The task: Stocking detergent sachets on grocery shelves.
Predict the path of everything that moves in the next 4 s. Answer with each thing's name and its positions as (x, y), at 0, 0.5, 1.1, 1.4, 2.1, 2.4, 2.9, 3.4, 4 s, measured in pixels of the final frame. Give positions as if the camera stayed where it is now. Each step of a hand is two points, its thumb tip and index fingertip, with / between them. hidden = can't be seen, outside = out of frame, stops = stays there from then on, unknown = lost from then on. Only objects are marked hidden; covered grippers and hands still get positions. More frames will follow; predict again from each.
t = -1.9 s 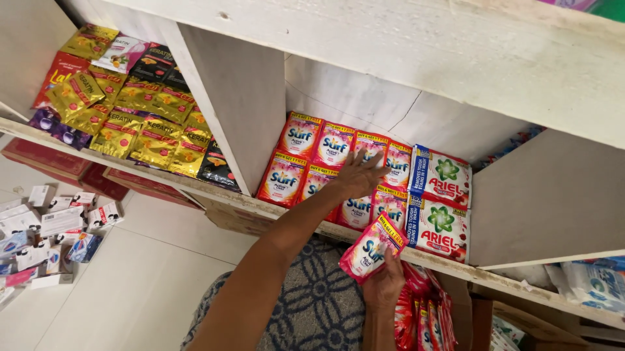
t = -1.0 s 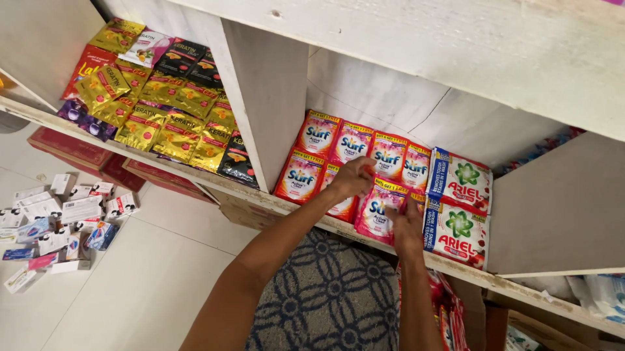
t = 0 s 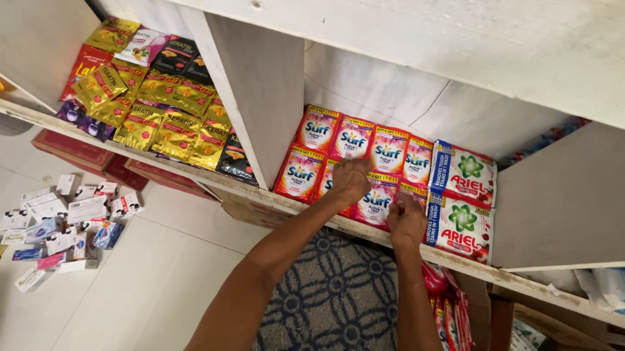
left hand: (366, 181)/(368, 170) (390, 199)/(395, 176) (395, 200)/(396, 175) (395, 200)/(395, 174) (412, 184)/(405, 158) (414, 181)/(404, 157) (413, 202)/(411, 179) (444, 267)/(457, 243) (411, 239)/(395, 229)
right hand: (394, 206)/(400, 193) (390, 213)/(396, 207) (382, 218)/(391, 215) (382, 226)/(389, 222) (370, 238)/(374, 234) (370, 239)/(374, 234) (378, 242)/(380, 233) (363, 240)/(371, 230) (357, 243)/(374, 224)

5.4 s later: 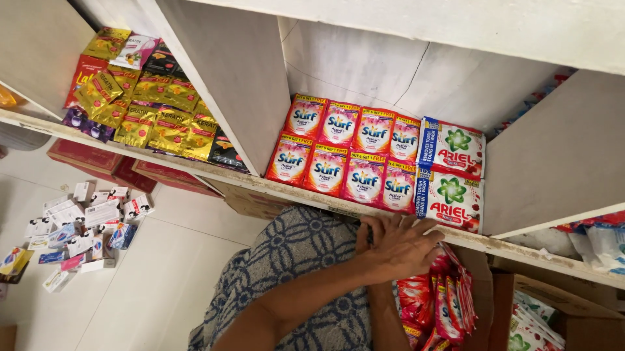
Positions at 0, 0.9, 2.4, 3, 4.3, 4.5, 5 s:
left hand: (434, 253)/(434, 237) (451, 265)/(454, 248) (448, 268)/(449, 253) (443, 269)/(444, 256) (430, 272)/(434, 263) (438, 276)/(440, 263) (437, 275)/(439, 266)
right hand: (363, 224)/(365, 218) (374, 229)/(376, 221) (440, 264)/(431, 264) (433, 265)/(426, 258) (390, 289)/(391, 287) (399, 293)/(397, 286) (425, 330)/(427, 331)

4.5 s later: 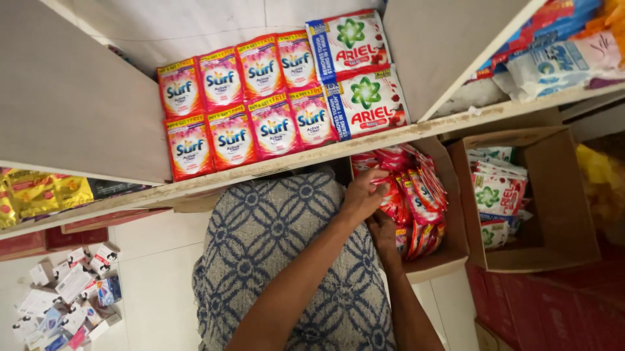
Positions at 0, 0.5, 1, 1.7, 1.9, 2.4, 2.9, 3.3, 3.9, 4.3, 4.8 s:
orange-red Surf detergent sachet: hidden hidden hidden hidden hidden (421, 212) (406, 203) (407, 210) (405, 206) (411, 200) (406, 188)
orange-red Surf detergent sachet: hidden hidden hidden hidden hidden hidden hidden hidden (435, 233) (448, 227) (415, 191)
left hand: (387, 185)/(385, 172) (386, 185)/(385, 175) (392, 192)/(392, 182) (415, 215)/(415, 205) (408, 220)/(414, 206) (418, 239)/(416, 197) (407, 205)/(404, 201) (410, 200)/(411, 201) (415, 216)/(414, 203) (406, 203)/(405, 191) (404, 191)/(420, 199)
right hand: (368, 215)/(365, 209) (409, 229)/(411, 229) (415, 228)/(428, 228) (425, 233)/(427, 235) (431, 233)/(429, 234) (430, 214)/(427, 214) (441, 221)/(437, 218) (413, 229)/(425, 226) (424, 238)/(427, 234) (457, 238)/(455, 245) (399, 200)/(404, 196)

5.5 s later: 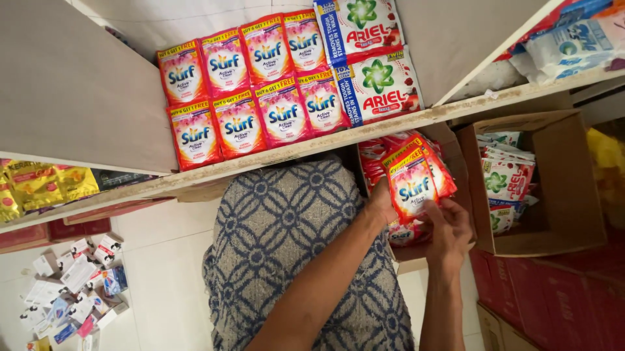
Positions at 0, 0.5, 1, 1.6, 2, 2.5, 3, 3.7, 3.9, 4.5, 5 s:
orange-red Surf detergent sachet: (422, 175) (424, 173) (410, 180) (405, 179) (398, 177) (406, 177) (412, 177) (420, 178) (421, 179) (417, 176) (412, 175)
orange-red Surf detergent sachet: (413, 186) (414, 186) (432, 189) (436, 179) (430, 183) (477, 198) (447, 205) (463, 184) (464, 185) (467, 195) (470, 191)
left hand: (402, 166)/(422, 168) (404, 168)/(422, 170) (407, 166)/(422, 171) (409, 168)/(418, 166) (408, 170)/(413, 166) (414, 179)/(416, 169) (418, 183)/(424, 167) (395, 159)/(415, 157) (391, 157)/(413, 155) (421, 188)/(424, 169) (411, 170)/(417, 167)
right hand: (432, 204)/(444, 200) (432, 205)/(441, 199) (444, 200)/(450, 198) (445, 195)/(456, 184) (434, 197)/(447, 181) (487, 203)/(506, 194) (447, 213)/(443, 208) (444, 195)/(450, 197) (448, 198)/(455, 192) (457, 196)/(460, 188) (470, 204)/(485, 184)

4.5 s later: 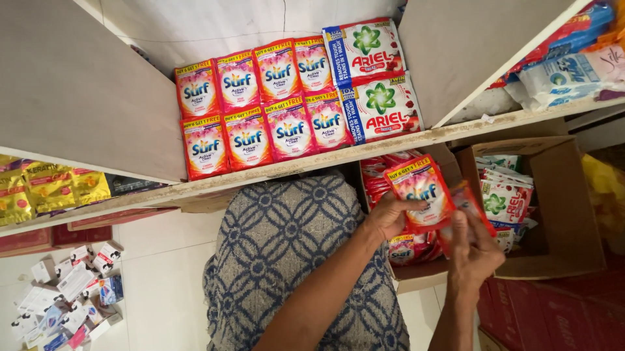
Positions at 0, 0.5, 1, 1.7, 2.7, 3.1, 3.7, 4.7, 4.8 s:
orange-red Surf detergent sachet: (420, 193) (415, 193) (406, 188) (421, 190) (324, 138) (285, 101) (290, 63) stops
orange-red Surf detergent sachet: (469, 213) (471, 209) (443, 202) (431, 208) (371, 150) (359, 131) (358, 127) (355, 135) (354, 135)
left hand: (424, 205)/(426, 187) (414, 188)/(419, 185) (417, 194)/(417, 183) (426, 203)/(423, 186) (322, 128)/(330, 129) (279, 96)/(273, 84) (284, 66)/(276, 46) (284, 60)/(262, 29) (286, 71)/(262, 29)
right hand: (459, 213)/(462, 206) (471, 222)/(485, 203) (450, 219)/(491, 205) (421, 221)/(428, 205) (369, 167)/(380, 145) (356, 144)/(365, 127) (356, 139)/(364, 124) (354, 147)/(361, 134) (353, 147)/(360, 135)

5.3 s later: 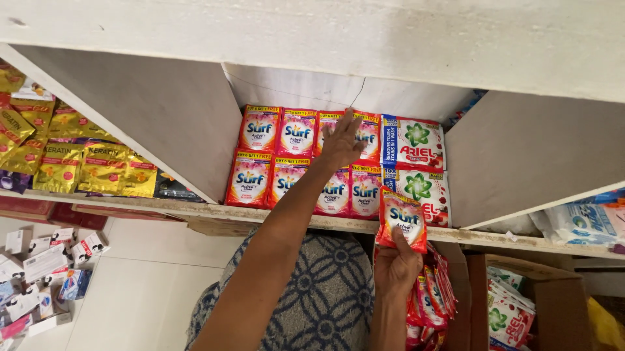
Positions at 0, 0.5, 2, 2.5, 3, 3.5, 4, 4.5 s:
orange-red Surf detergent sachet: (402, 220) (402, 220) (356, 197) (365, 185) stops
left hand: (364, 143)/(360, 119) (368, 162)/(369, 132) (344, 180)/(345, 175) (355, 167)/(356, 156) (353, 168)/(352, 147) (370, 185)/(363, 160) (367, 179)/(353, 148) (363, 171)/(343, 140)
right hand: (398, 229)/(407, 219) (398, 231)/(407, 220) (371, 224)/(381, 208) (373, 213)/(377, 204) (371, 211)/(376, 204) (364, 212)/(371, 204) (361, 215)/(367, 207) (359, 218)/(365, 209)

